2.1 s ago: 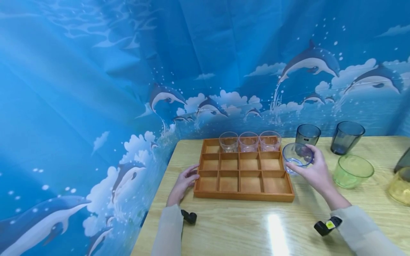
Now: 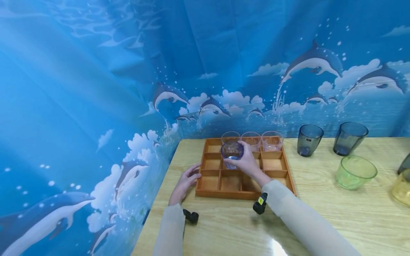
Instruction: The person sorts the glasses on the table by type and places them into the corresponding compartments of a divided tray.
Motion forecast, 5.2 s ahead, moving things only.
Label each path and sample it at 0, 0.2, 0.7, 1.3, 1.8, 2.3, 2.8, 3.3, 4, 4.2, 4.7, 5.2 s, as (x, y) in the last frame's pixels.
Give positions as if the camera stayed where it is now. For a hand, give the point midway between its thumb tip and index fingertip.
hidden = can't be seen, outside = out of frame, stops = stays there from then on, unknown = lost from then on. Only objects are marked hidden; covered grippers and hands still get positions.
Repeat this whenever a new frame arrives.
right hand: (232, 150) (231, 151) (231, 152) (244, 154) (254, 160) (274, 162) (292, 166) (322, 168) (365, 169) (372, 171) (368, 171) (362, 170)

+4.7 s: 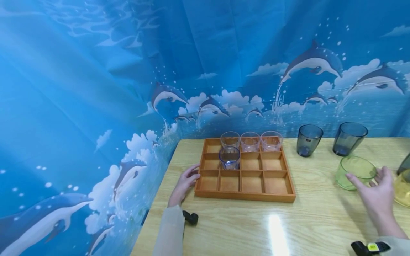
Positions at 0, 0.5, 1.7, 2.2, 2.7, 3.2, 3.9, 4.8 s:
green glass: (355, 173) (355, 172) (340, 173) (323, 170) (308, 165) (290, 163) (268, 160) (255, 156)
right hand: (368, 171) (362, 171) (343, 168) (325, 164) (311, 161) (292, 158) (269, 156) (255, 151)

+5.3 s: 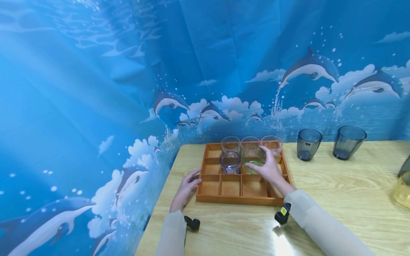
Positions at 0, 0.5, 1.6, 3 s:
right hand: (254, 154) (254, 159) (267, 161) (322, 171)

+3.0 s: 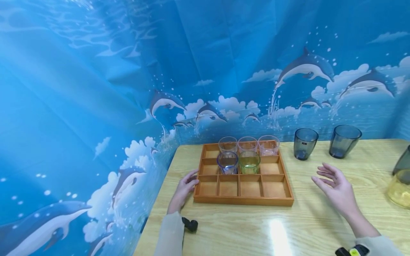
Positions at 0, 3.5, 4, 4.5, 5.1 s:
yellow glass: (400, 188) hidden hidden (381, 181) (355, 173)

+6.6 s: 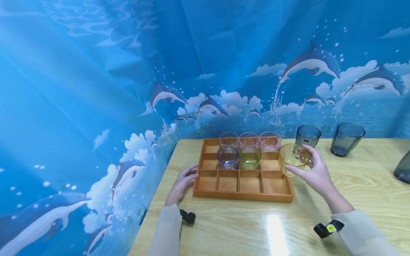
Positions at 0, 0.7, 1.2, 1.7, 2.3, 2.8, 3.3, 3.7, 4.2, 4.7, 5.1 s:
yellow glass: (293, 160) (277, 154) (275, 154) (273, 157) stops
right hand: (295, 155) (279, 148) (276, 149) (275, 153) (276, 155) (285, 156) (296, 153) (311, 147) (318, 137) (316, 134) (313, 133)

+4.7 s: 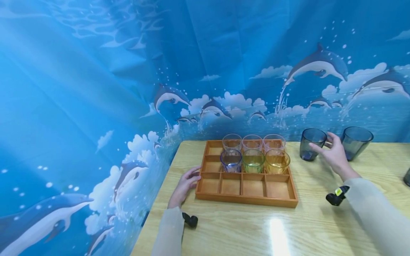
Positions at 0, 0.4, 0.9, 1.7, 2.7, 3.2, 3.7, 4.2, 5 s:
tall dark gray glass: (312, 144) (312, 144) (312, 144) (314, 150) (313, 161) (313, 165) (304, 167) (286, 171) (257, 173)
right hand: (322, 137) (318, 136) (315, 136) (317, 140) (313, 153) (313, 156) (303, 159) (286, 164) (256, 167)

